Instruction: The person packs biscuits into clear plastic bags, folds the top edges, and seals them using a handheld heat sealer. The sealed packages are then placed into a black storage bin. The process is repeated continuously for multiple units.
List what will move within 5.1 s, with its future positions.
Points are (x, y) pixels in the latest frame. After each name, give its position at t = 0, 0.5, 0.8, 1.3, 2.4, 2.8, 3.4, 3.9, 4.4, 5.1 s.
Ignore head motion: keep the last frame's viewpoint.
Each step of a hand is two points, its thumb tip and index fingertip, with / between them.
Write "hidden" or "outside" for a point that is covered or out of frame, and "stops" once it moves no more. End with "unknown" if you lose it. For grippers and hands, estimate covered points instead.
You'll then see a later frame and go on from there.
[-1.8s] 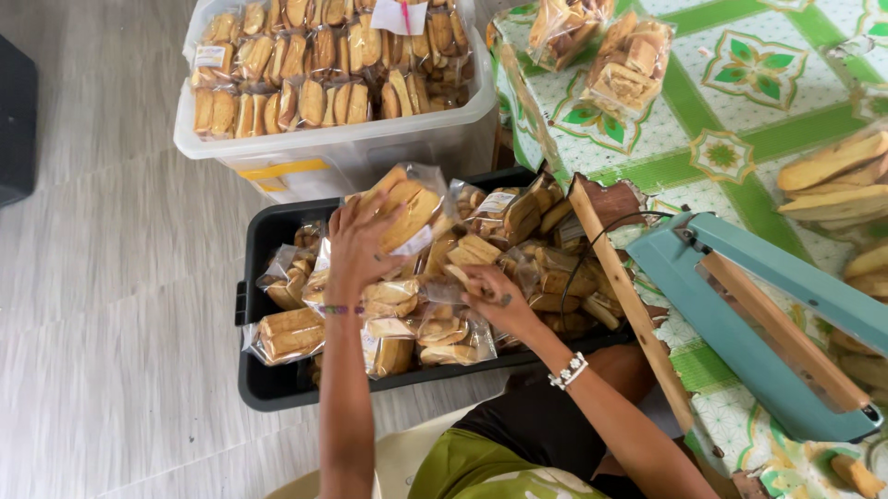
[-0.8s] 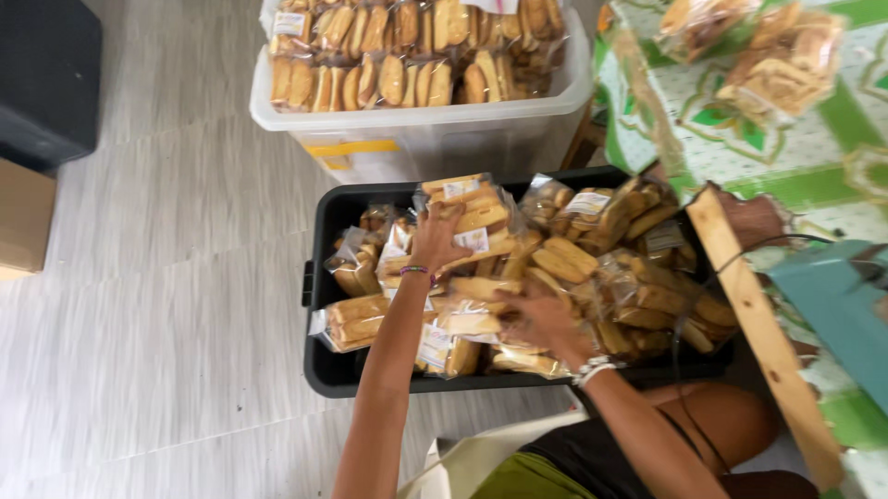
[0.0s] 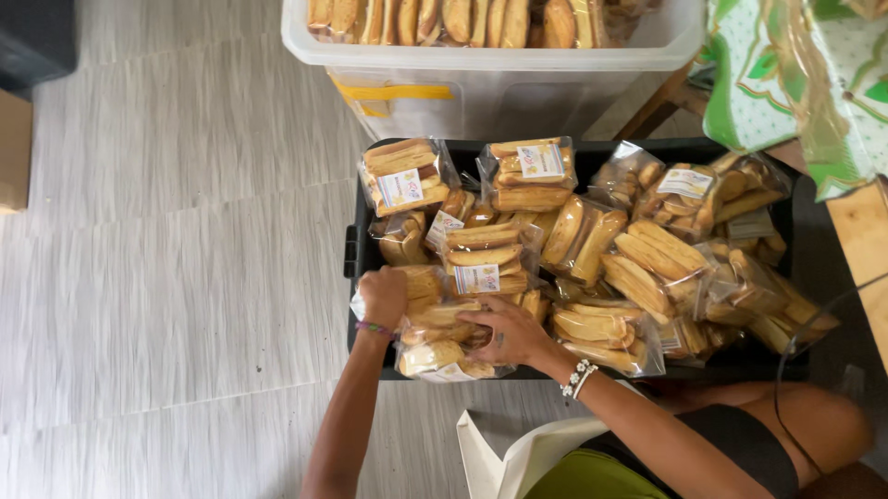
sealed biscuit pack: (409, 288) (402, 261) (415, 268) (415, 268) hidden hidden hidden hidden hidden hidden
sealed biscuit pack: (447, 344) (438, 335) (434, 331) (422, 340) hidden hidden hidden hidden hidden hidden
sealed biscuit pack: (486, 259) (475, 260) (466, 264) (466, 263) (466, 263) hidden hidden hidden hidden hidden
sealed biscuit pack: (659, 266) (659, 266) (659, 266) (689, 259) (637, 263) stops
left hand: (400, 290)/(398, 280) (441, 283)/(434, 266) (450, 354)/(454, 310) (626, 368)/(640, 305) (858, 363)/(864, 309) outside unknown
right hand: (470, 362)/(459, 313) (486, 286)/(484, 237) (494, 311)/(497, 258) (679, 280)/(726, 236) outside outside outside outside outside outside

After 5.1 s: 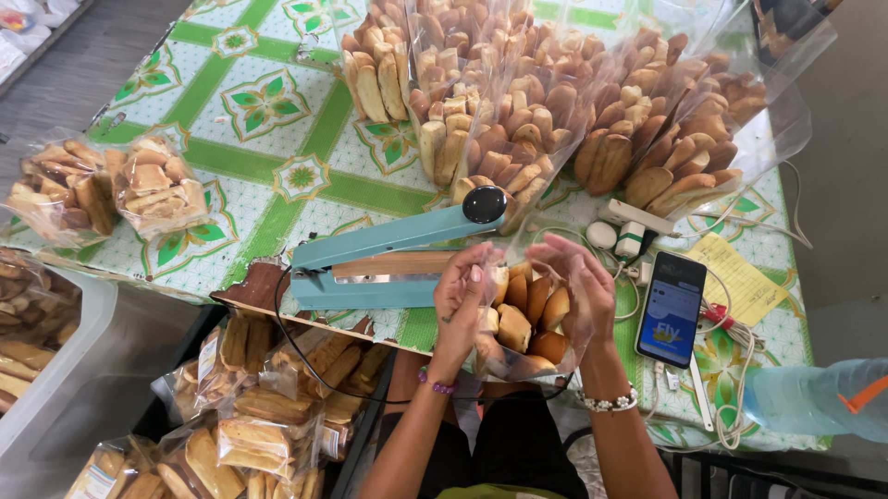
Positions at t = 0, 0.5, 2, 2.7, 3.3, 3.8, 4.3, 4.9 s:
clear labelled bag of biscuits: (524, 319) (522, 337) (519, 312) (512, 322) (517, 330) (524, 326) (539, 337) (537, 339)
left hand: (481, 267)/(490, 246) (477, 287)/(478, 279) (495, 310)/(504, 279) (492, 286)/(493, 276) (479, 299)/(474, 289) (479, 304)/(481, 297) (516, 290)/(517, 280) (548, 321)/(543, 310)
right hand: (580, 256)/(550, 236) (573, 275)/(574, 271) (567, 301)/(551, 283) (544, 288)/(539, 278) (551, 308)/(555, 299) (563, 320)/(583, 290) (583, 318)/(600, 273) (568, 337)/(578, 261)

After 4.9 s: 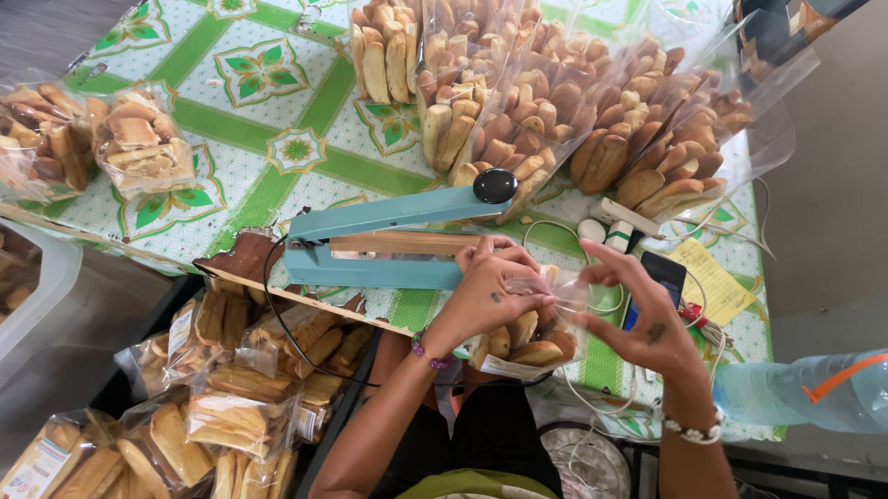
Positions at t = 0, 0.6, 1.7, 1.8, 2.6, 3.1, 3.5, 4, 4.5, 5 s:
teal heat sealer: (397, 241) (397, 241) (397, 241) (397, 241) (397, 241) (397, 241) (397, 241) (399, 251) (411, 264) (407, 269)
clear labelled bag of biscuits: (524, 328) (531, 330) (485, 333) (463, 325) (444, 320) (453, 329) (463, 348) (445, 339) hidden hidden
left hand: (549, 304)/(544, 294) (536, 298)/(537, 248) (435, 322)/(465, 317) (413, 318)/(448, 312) (401, 313)/(430, 307) (401, 327)/(432, 316) (415, 331)/(449, 328) (393, 320)/(426, 309) unknown
right hand: (572, 318)/(587, 244) (555, 311)/(561, 293) (482, 255)/(478, 251) (464, 234)/(458, 239) (420, 224)/(413, 215) (431, 233)/(402, 217) (429, 226)/(400, 220) (433, 217)/(409, 201) (440, 245)/(411, 203) (447, 255)/(405, 228)

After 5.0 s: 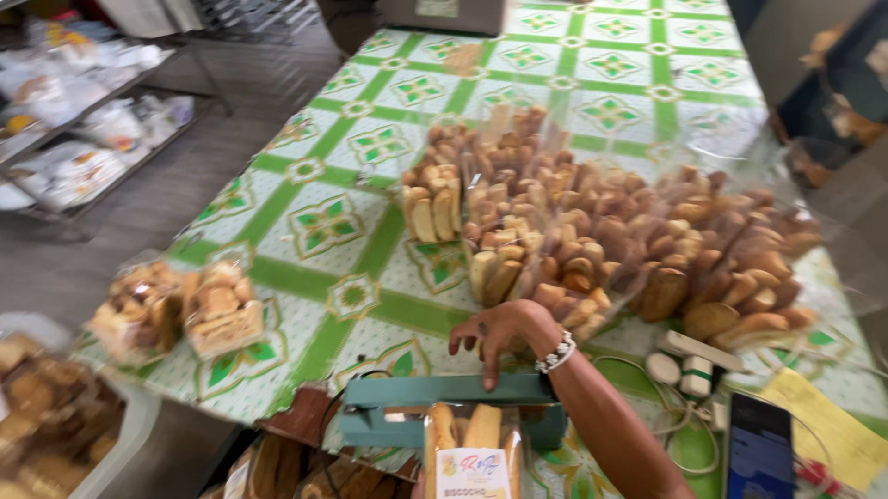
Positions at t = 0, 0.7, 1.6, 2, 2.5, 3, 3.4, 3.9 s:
teal heat sealer: (451, 408) (448, 401) (446, 400) (443, 399) (451, 384) (444, 411) stops
clear labelled bag of biscuits: hidden hidden (471, 455) (471, 454) (475, 459) outside outside outside
right hand: (492, 387)/(451, 353) (485, 374)/(490, 343) (485, 372)/(507, 368) (483, 371)/(504, 364) (482, 355)/(497, 335) (501, 483)/(488, 456) outside (571, 484)/(583, 480)

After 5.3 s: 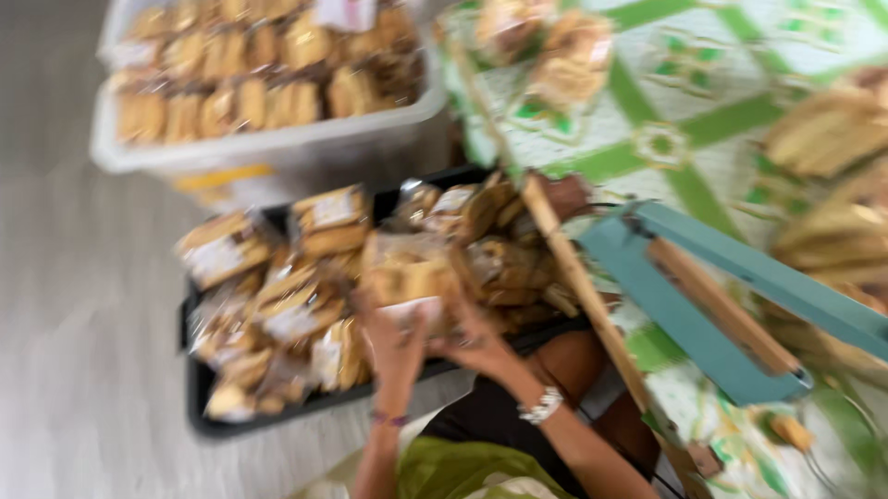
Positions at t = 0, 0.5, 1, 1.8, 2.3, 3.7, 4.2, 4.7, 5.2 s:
clear bag of biscuits: outside outside outside (706, 366) (753, 374) (743, 439) (751, 406) (721, 383) (729, 377)
left hand: (427, 307)/(374, 287) (452, 298)/(435, 265) (773, 449)/(801, 356) (695, 318)/(715, 275) (719, 433)/(729, 269) (887, 435)/outside (741, 316)/(774, 322) (730, 310)/(753, 300) (748, 292)/(752, 293)
right hand: (434, 344)/(444, 289) (884, 330)/outside outside (792, 425)/(818, 340) (714, 465)/(887, 389) (781, 471)/(784, 461) outside (852, 401)/(840, 361) (858, 371)/(848, 367)

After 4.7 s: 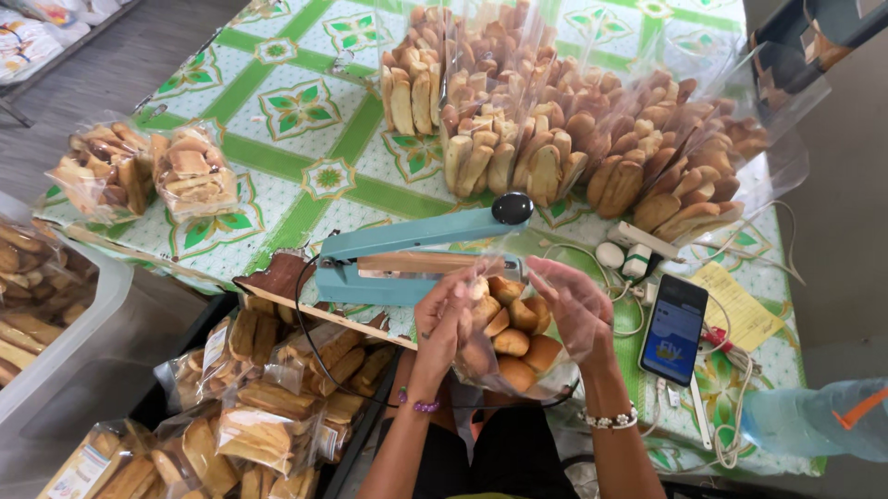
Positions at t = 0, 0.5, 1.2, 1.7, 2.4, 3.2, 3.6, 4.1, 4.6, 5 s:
clear bag of biscuits: (511, 333) (507, 328) (505, 316) (511, 315) (498, 318) (501, 322) (498, 320) (494, 333) (504, 328) (509, 330)
left hand: (467, 283)/(480, 261) (463, 265)/(466, 263) (469, 262)/(469, 250) (501, 312)/(501, 280) (490, 320)/(490, 289) (474, 307)/(480, 296) (473, 301)/(479, 288) (473, 286)/(477, 287) (474, 280)/(473, 273) (484, 298)/(486, 285)
right hand: (567, 288)/(548, 263) (553, 267)/(548, 267) (555, 263)/(564, 253) (542, 313)/(530, 286) (545, 311)/(549, 292) (540, 307)/(534, 302) (536, 300)/(532, 292) (521, 294)/(514, 278) (553, 292)/(555, 288) (554, 305)/(552, 294)

